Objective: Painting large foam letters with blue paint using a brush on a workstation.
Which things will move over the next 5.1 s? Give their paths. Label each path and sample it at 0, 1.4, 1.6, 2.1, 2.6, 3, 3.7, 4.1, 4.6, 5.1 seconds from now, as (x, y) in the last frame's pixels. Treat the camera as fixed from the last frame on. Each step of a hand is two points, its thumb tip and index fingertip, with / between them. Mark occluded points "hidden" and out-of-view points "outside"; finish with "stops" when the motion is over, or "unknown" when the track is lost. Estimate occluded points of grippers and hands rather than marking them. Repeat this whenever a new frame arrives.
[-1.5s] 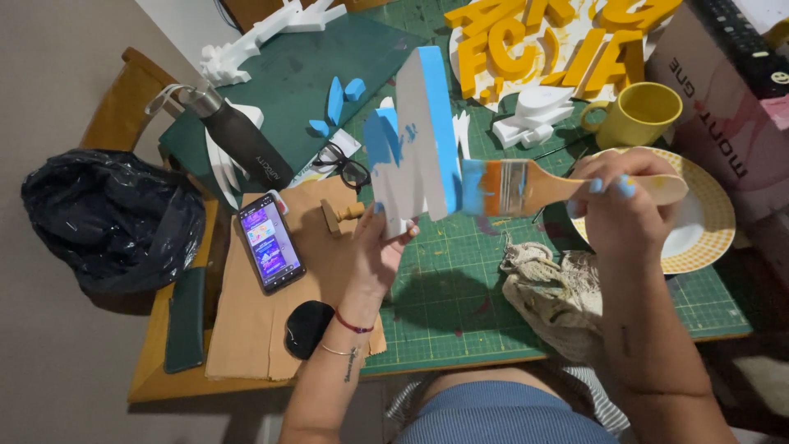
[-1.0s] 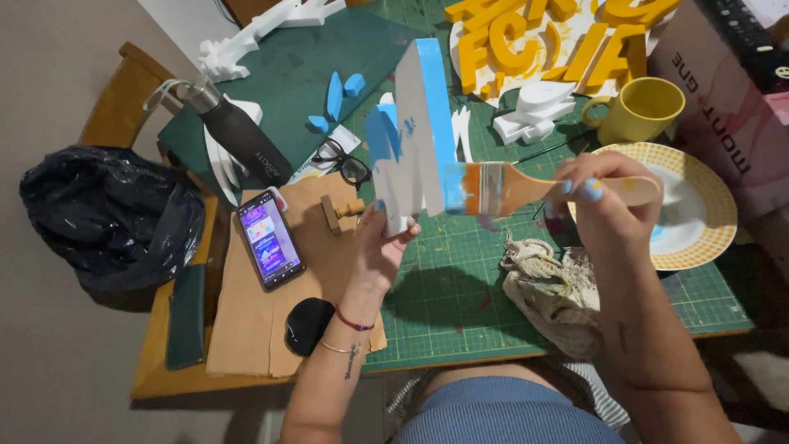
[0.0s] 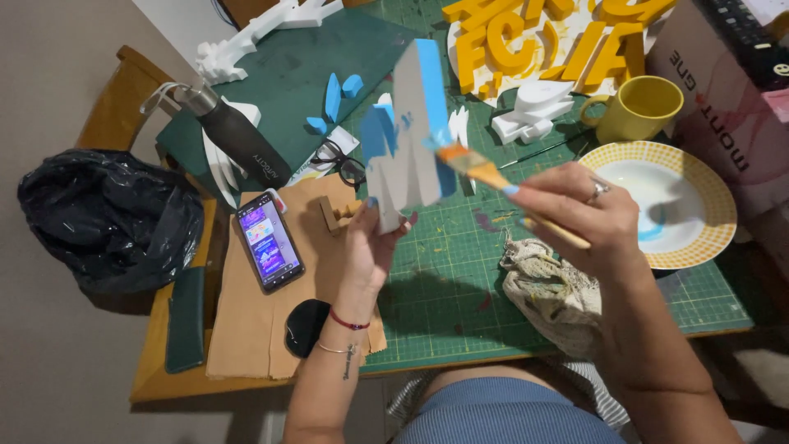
blue and white foam letter M: (408, 142) (423, 147) (443, 156) (468, 169) (465, 160) (479, 160) (482, 168) (490, 177) (496, 183) (498, 184)
wide wooden paintbrush: (499, 183) (673, 198) (720, 210) (680, 236) (685, 222) (591, 167) (568, 181) (588, 174) (586, 180) (584, 184)
left hand: (376, 198)/(387, 189) (382, 209)/(384, 192) (406, 214)/(404, 195) (431, 222)/(424, 201) (428, 223)/(419, 200) (427, 225)/(419, 195) (427, 223)/(417, 190) (429, 222)/(422, 189) stops
right hand: (518, 210)/(511, 199) (688, 223)/(687, 200) (735, 230)/(736, 210) (692, 244)/(682, 237) (694, 233)/(694, 225) (596, 206)/(593, 186) (566, 220)/(571, 198) (580, 222)/(589, 196) (581, 223)/(585, 203) (579, 225)/(584, 206)

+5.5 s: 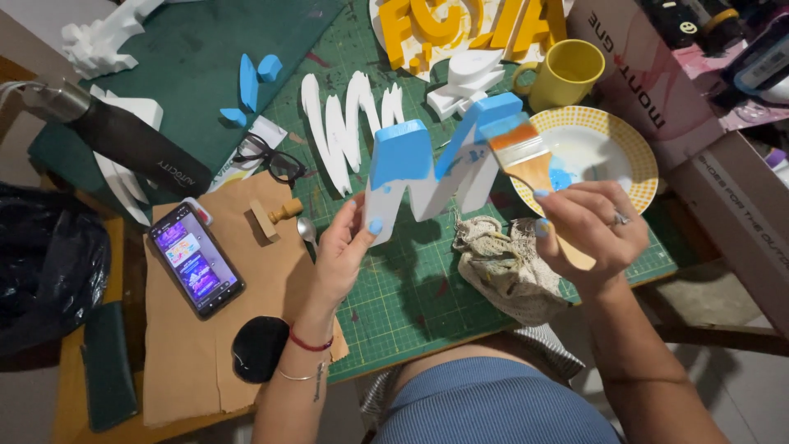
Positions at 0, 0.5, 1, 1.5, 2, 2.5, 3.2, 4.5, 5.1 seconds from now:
blue and white foam letter M: (438, 170) (434, 166) (429, 160) (424, 158) (404, 143) (398, 138) (383, 134) (400, 161) (391, 159)
wide wooden paintbrush: (538, 183) (518, 200) (478, 225) (490, 219) (493, 200) (509, 173) (482, 212) (443, 225) (637, 170)
left hand: (377, 223)/(364, 187) (375, 220)/(360, 184) (375, 220)/(359, 184) (373, 220)/(359, 184) (359, 215)/(344, 181) (356, 214)/(341, 180) (349, 212)/(331, 180) (371, 236)/(352, 207) (354, 229)/(331, 203)
right hand: (536, 222)/(538, 200) (522, 234)/(525, 217) (481, 266)/(475, 241) (492, 262)/(490, 239) (497, 237)/(496, 219) (508, 217)/(514, 193) (482, 248)/(485, 227) (444, 244)/(450, 234) (668, 173)/(666, 165)

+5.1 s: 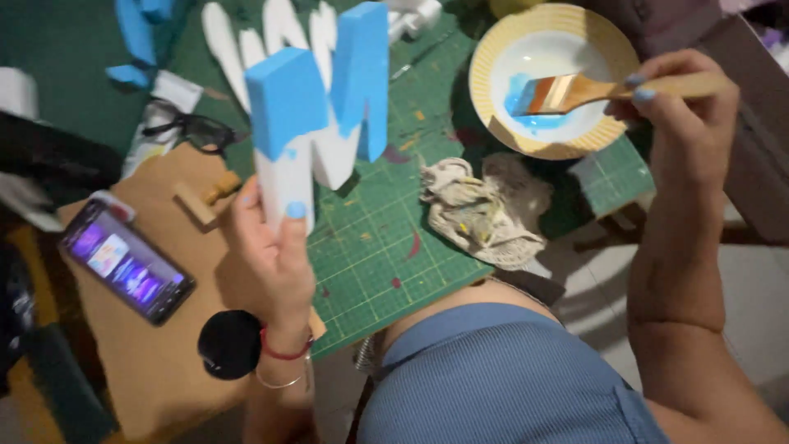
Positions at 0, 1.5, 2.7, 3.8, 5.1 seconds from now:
blue and white foam letter M: (320, 117) (332, 127) (334, 130) (339, 130) (332, 124)
wide wooden paintbrush: (604, 91) (577, 99) (453, 192) (410, 186) (409, 182)
left hand: (291, 211)/(259, 182) (296, 213)/(269, 182) (303, 205)/(275, 176) (306, 208)/(284, 176) (289, 206)/(269, 176)
right hand: (638, 92)/(635, 81) (605, 96)/(596, 86) (473, 236)/(460, 203) (413, 192)/(406, 188) (415, 205)/(402, 194)

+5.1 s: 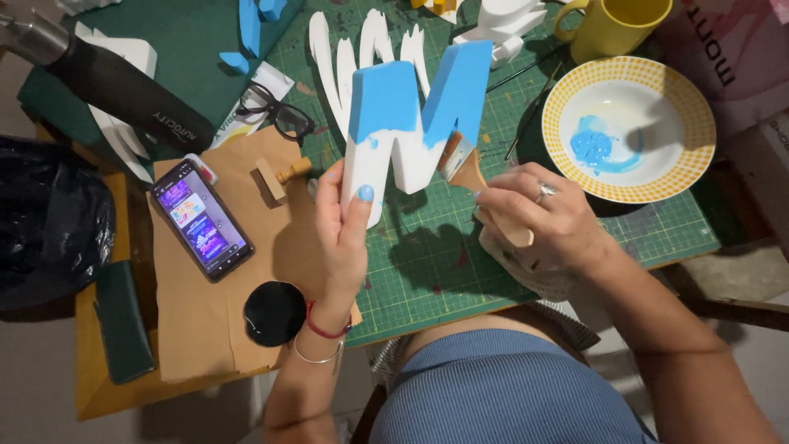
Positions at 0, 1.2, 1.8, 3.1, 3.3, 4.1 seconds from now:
blue and white foam letter M: (417, 123) (333, 79) (335, 129) (340, 121) (343, 118) (348, 113)
wide wooden paintbrush: (481, 187) (521, 224) (473, 221) (481, 209) (490, 191) (551, 170)
left hand: (363, 191)/(349, 161) (366, 172)/(344, 142) (387, 185)/(379, 152) (402, 175)/(399, 182) (402, 179)/(398, 159) (402, 195)/(397, 160)
right hand: (481, 210)/(472, 197) (534, 249)/(524, 231) (475, 234)/(475, 218) (491, 226)/(479, 214) (505, 218)/(492, 199) (571, 196)/(562, 169)

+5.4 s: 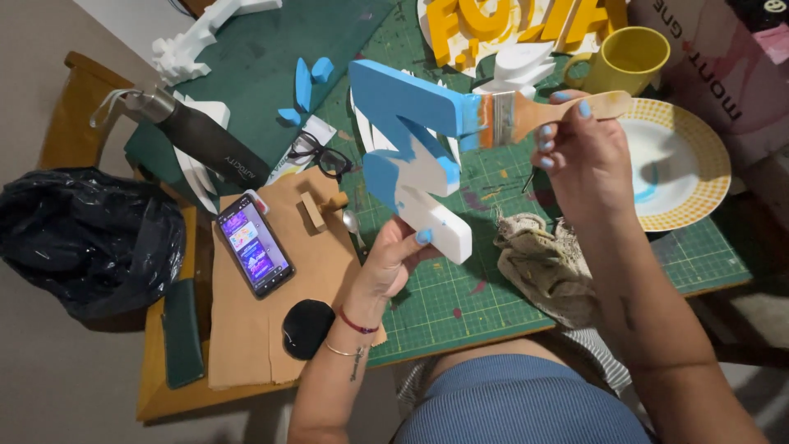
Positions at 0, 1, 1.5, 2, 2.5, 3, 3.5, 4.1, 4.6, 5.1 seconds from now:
blue and white foam letter M: (413, 150) (406, 152) (407, 151) (410, 149) (395, 140) (382, 130) (397, 131) (380, 137) (399, 144) (406, 142)
wide wooden paintbrush: (540, 115) (556, 149) (500, 175) (479, 167) (509, 155) (528, 135) (577, 118) (545, 129) (472, 159) (474, 138)
left hand: (430, 231)/(434, 207) (426, 228)/(421, 199) (433, 227)/(423, 205) (442, 232)/(426, 203) (424, 222)/(408, 196) (401, 207)/(390, 182) (365, 200)/(375, 181) (364, 199)/(376, 183) (376, 208)/(401, 204) (380, 212)/(411, 211)
right hand: (580, 103)/(557, 96) (581, 171)/(575, 160) (507, 186)/(500, 190) (489, 176)/(478, 178) (520, 167)/(513, 162) (544, 157)/(542, 148) (613, 128)/(616, 122) (567, 143)/(563, 122) (497, 177)/(479, 169) (494, 155)/(480, 146)

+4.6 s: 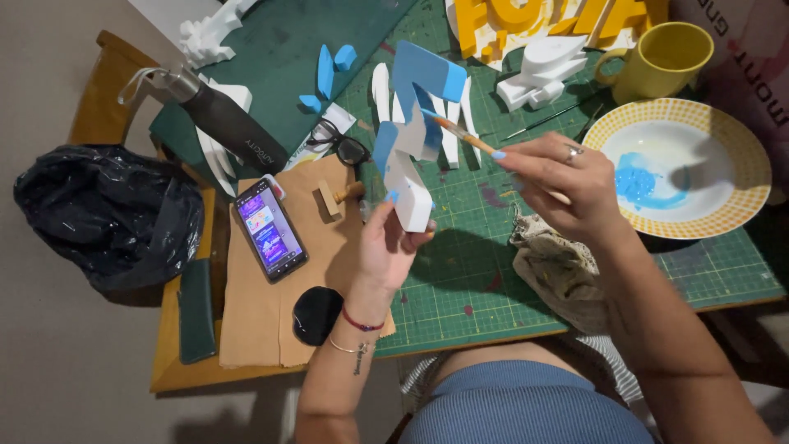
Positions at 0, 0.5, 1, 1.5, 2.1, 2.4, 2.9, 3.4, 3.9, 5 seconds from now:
blue and white foam letter M: (417, 133) (424, 132) (429, 133) (423, 131) (437, 137) (439, 138) (431, 135) (435, 134) (422, 124) (428, 129)
wide wooden paintbrush: (491, 150) (494, 130) (491, 126) (503, 134) (495, 133) (497, 136) (505, 136) (497, 139) (514, 159) (487, 206)
left hand: (390, 197)/(415, 194) (394, 202)/(425, 202) (399, 203)/(423, 201) (398, 203)/(417, 196) (407, 207)/(428, 200) (409, 208)/(428, 197) (404, 204)/(424, 192) (420, 208)/(425, 190) (410, 200)/(410, 180) (402, 201)/(402, 173)
right hand: (515, 171)/(497, 161) (514, 149)/(500, 138) (515, 149)/(497, 137) (530, 151)/(511, 146) (519, 153)/(498, 145) (521, 155)/(500, 148) (534, 153)/(508, 147) (520, 158)/(497, 152) (535, 172)/(520, 169) (504, 230)/(494, 220)

